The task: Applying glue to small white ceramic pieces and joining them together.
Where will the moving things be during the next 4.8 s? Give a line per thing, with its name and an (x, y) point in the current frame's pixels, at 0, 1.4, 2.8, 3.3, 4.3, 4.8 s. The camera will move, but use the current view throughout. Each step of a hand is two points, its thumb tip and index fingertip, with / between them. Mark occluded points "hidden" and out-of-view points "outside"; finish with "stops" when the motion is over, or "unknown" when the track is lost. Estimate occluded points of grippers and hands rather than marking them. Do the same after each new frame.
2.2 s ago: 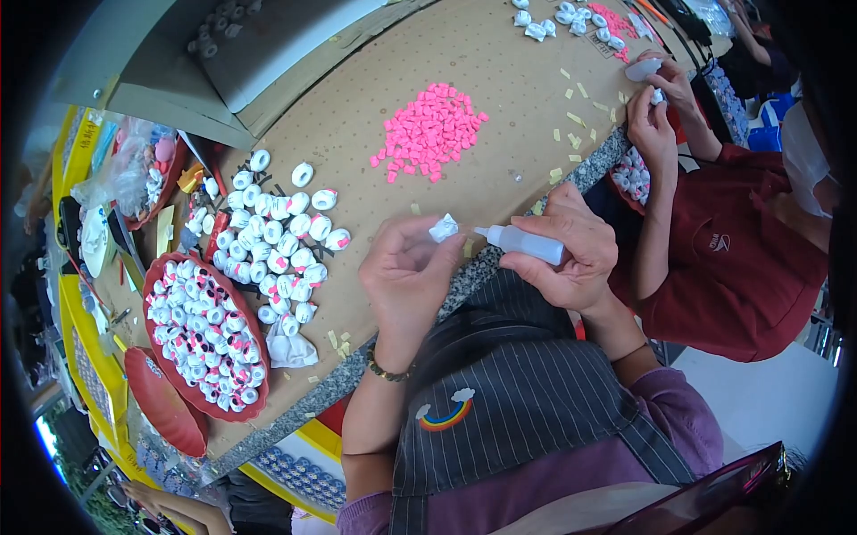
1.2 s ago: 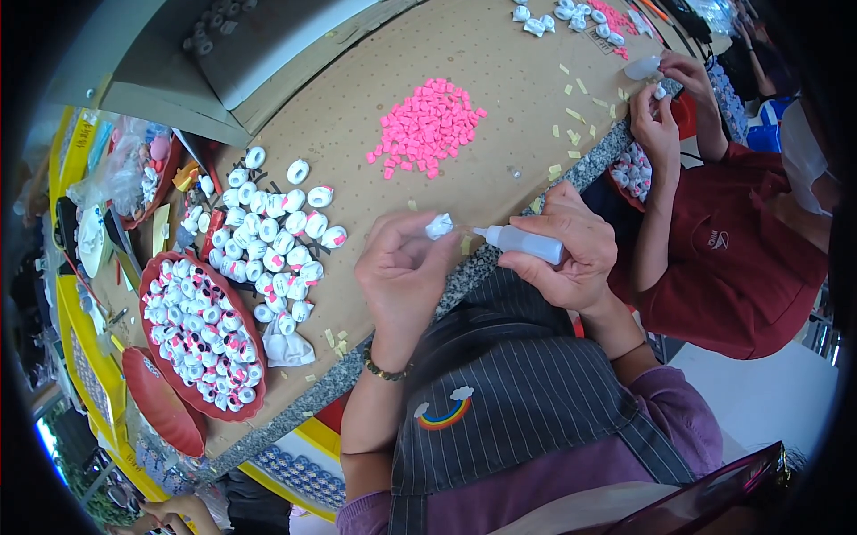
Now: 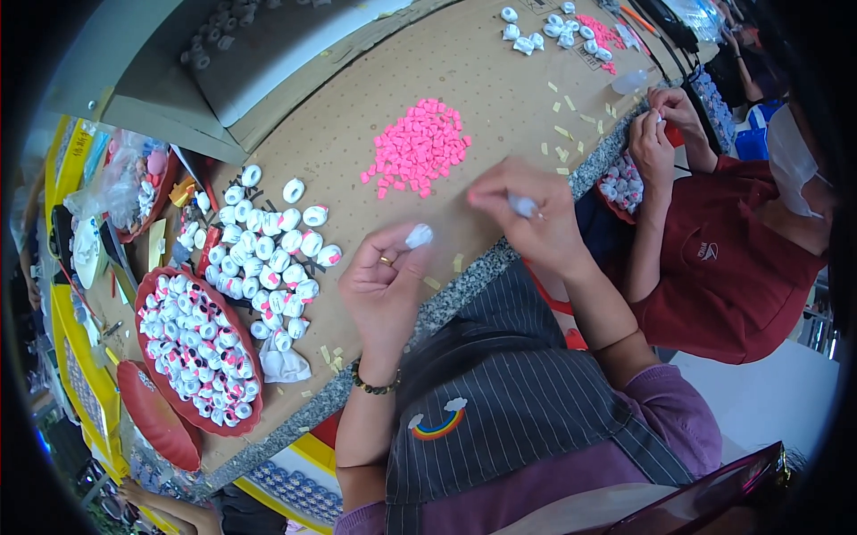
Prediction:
small translucent glue bottle: (524, 206) (489, 259) (478, 236) (501, 217) (494, 223) (512, 256)
small white ceramic piece: (419, 237) (428, 257) hidden (319, 262) stops
small white ceramic piece: (293, 190) (293, 190) (293, 190) (293, 190) (410, 248) (412, 244)
tiny pink piece: (473, 195) (437, 259) hidden hidden hidden hidden
left hand: (424, 248)/(411, 224) (430, 265)/(431, 238) (340, 213)/(330, 191) (430, 169)/(402, 120) (422, 250)/(413, 234) (423, 254)/(409, 231)
right hand: (483, 194)/(481, 187) (448, 256)/(446, 252) (452, 244)/(442, 213) (469, 229)/(466, 202) (492, 236)/(479, 213) (496, 274)/(511, 239)

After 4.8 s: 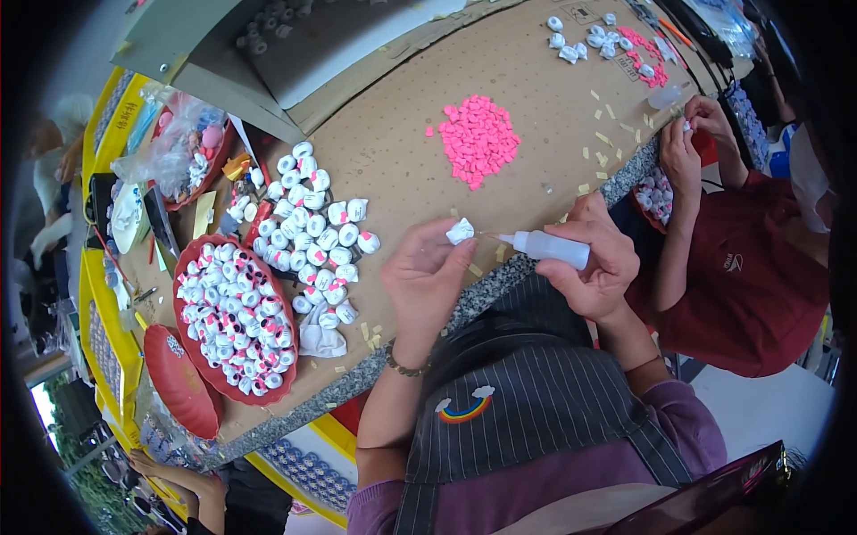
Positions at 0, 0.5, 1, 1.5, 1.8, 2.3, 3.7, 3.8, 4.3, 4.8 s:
small translucent glue bottle: (552, 247) (540, 249) (541, 249) (541, 252) (539, 254) (538, 247) (540, 204) (540, 214) (546, 251) (551, 238)
small white ceramic piece: (459, 231) (463, 235) (465, 234) (460, 236) (461, 235) (458, 237) (449, 235) (446, 232) (474, 221) (490, 231)
left hand: (468, 243)/(456, 220) (472, 245)/(459, 223) (474, 243)/(461, 223) (469, 245)/(455, 223) (469, 246)/(457, 223) (467, 248)/(457, 226) (459, 247)/(444, 222) (457, 244)/(442, 219) (477, 230)/(474, 207) (495, 244)/(488, 217)
right hand: (536, 264)/(552, 231) (526, 261)/(543, 233) (526, 264)/(542, 230) (527, 263)/(545, 238) (525, 266)/(543, 241) (529, 257)/(541, 235) (526, 191)/(530, 185) (527, 195)/(532, 190) (517, 230)/(512, 221) (511, 242)/(514, 239)

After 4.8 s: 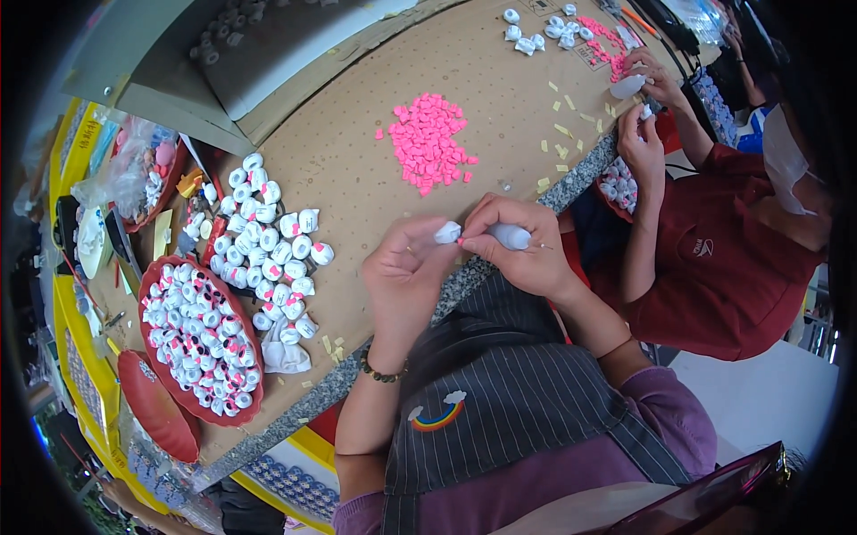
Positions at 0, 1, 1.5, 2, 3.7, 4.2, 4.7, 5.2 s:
small translucent glue bottle: (510, 237) (509, 254) (522, 210) (520, 183) (528, 184) (514, 194) (502, 212) (514, 236)
small white ceramic piece: (447, 233) (449, 247) hidden hidden (321, 234) stops
left hand: (452, 246)/(443, 219) (451, 254)/(452, 230) (377, 236)/(377, 215) (320, 163)/(284, 133) (240, 186)/(233, 187) (268, 186)/(269, 161) (426, 253)/(412, 222) (418, 248)/(400, 222)
right hand: (468, 243)/(471, 240) (476, 248)/(467, 242) (484, 203)/(488, 202) (486, 175)/(491, 173) (485, 177)/(491, 171) (477, 182)/(484, 178) (492, 220)/(488, 198) (490, 262)/(501, 219)

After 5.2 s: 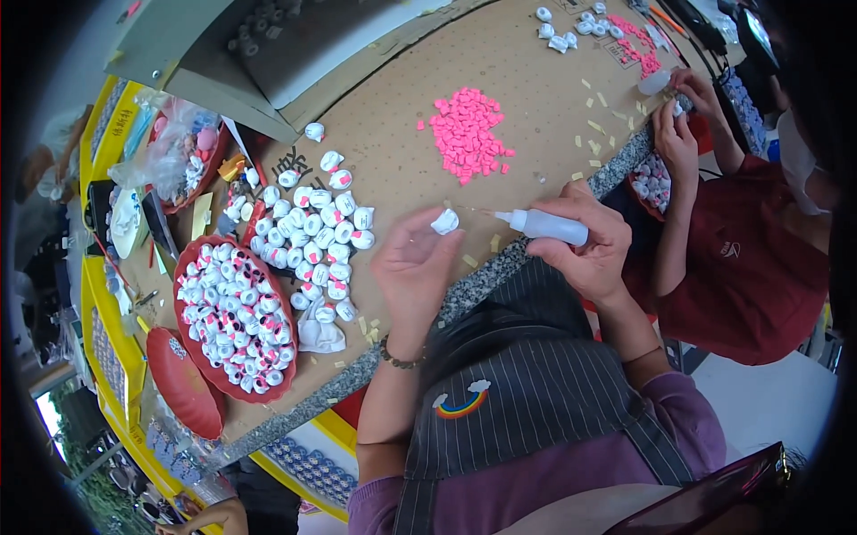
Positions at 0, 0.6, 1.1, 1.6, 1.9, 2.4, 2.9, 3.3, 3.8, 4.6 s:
small translucent glue bottle: (549, 226) (527, 238) (527, 240) (529, 241) (530, 244) (527, 244) (544, 234) (561, 196) (528, 196) (521, 229)
small white ceramic piece: (445, 222) (450, 226) (452, 227) (451, 226) (450, 226) (450, 226) (449, 227) (443, 224) (437, 222) (463, 230)
right hand: (526, 250)/(537, 210) (513, 256)/(522, 219) (511, 257)/(522, 220) (512, 257)/(524, 219) (514, 259)/(525, 222) (511, 262)/(521, 223) (527, 252)/(535, 220) (527, 197)/(538, 189) (501, 190)/(507, 184) (475, 237)/(480, 230)

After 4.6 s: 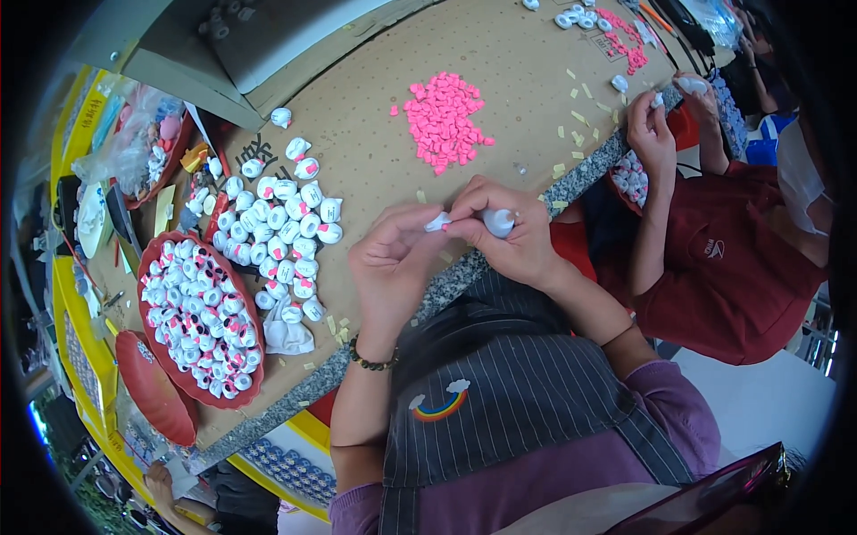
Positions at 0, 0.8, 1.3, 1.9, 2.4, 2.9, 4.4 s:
small white ceramic piece: (437, 222) (437, 221) (443, 230) (440, 226) (434, 231) (433, 228) (326, 199)
left hand: (438, 235)/(434, 212) (439, 237)/(436, 209) (443, 242)/(446, 218) (442, 238)/(440, 211) (439, 243)/(438, 218) (436, 239)/(436, 211) (346, 204)/(342, 195)
right hand: (450, 230)/(455, 222) (454, 230)/(458, 223) (458, 222)/(465, 202) (460, 231)/(460, 226) (454, 233)/(448, 220) (458, 228)/(445, 219) (450, 233)/(447, 225)

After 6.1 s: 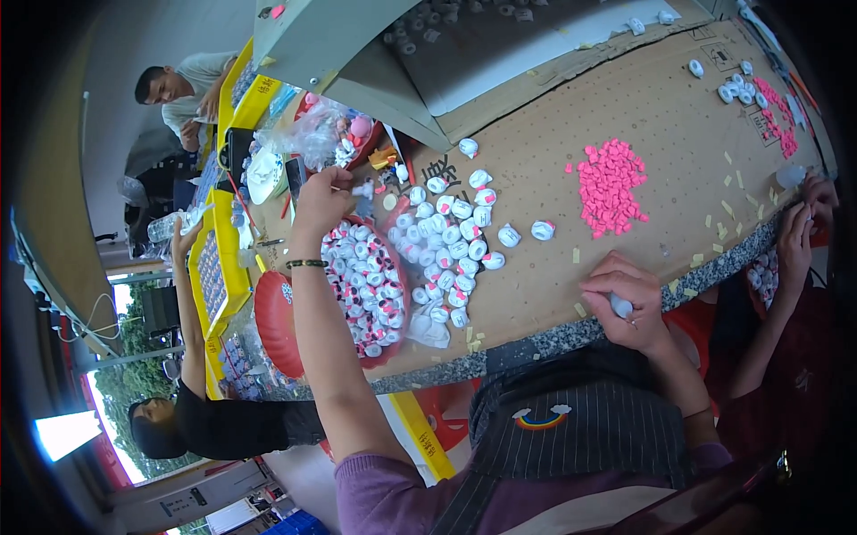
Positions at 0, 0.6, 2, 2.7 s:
small white ceramic piece: (363, 190) (393, 171) (411, 183) (414, 184)
left hand: (347, 189)/(351, 175) (387, 180)/(386, 167) (411, 200)/(408, 168) (426, 195)/(400, 163)

